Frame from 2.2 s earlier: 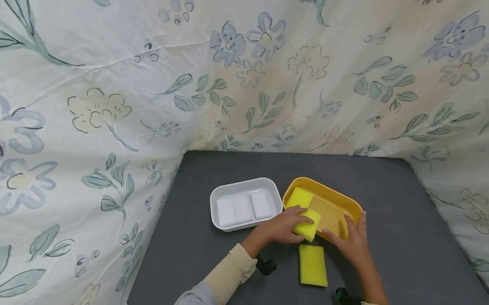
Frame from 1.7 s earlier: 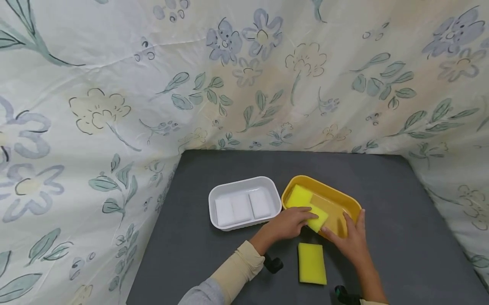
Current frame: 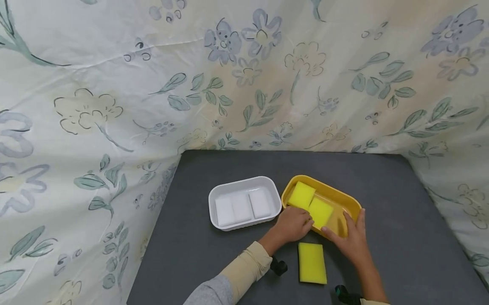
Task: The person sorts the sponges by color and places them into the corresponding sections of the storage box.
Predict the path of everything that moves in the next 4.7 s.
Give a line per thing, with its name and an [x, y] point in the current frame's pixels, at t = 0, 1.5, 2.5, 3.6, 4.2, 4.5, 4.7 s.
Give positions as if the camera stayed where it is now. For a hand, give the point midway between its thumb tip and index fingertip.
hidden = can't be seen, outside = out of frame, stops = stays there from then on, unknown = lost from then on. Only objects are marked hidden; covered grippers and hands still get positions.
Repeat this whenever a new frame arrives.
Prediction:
yellow sponge: [312, 263] [312, 263] [313, 263] [312, 250] [307, 245] [307, 244] [307, 240]
left hand: [314, 223] [317, 224] [318, 256] [319, 262] [313, 252] [309, 243] [309, 238]

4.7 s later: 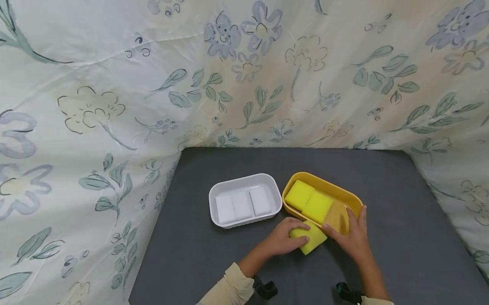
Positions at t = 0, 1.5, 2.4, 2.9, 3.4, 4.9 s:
yellow sponge: [317, 206] [317, 206] [322, 197] [332, 206] stops
yellow sponge: [309, 237] [331, 205] [330, 201] [339, 213] [339, 215] [342, 216]
left hand: [311, 236] [329, 205] [325, 201] [336, 213] [338, 213] [330, 214]

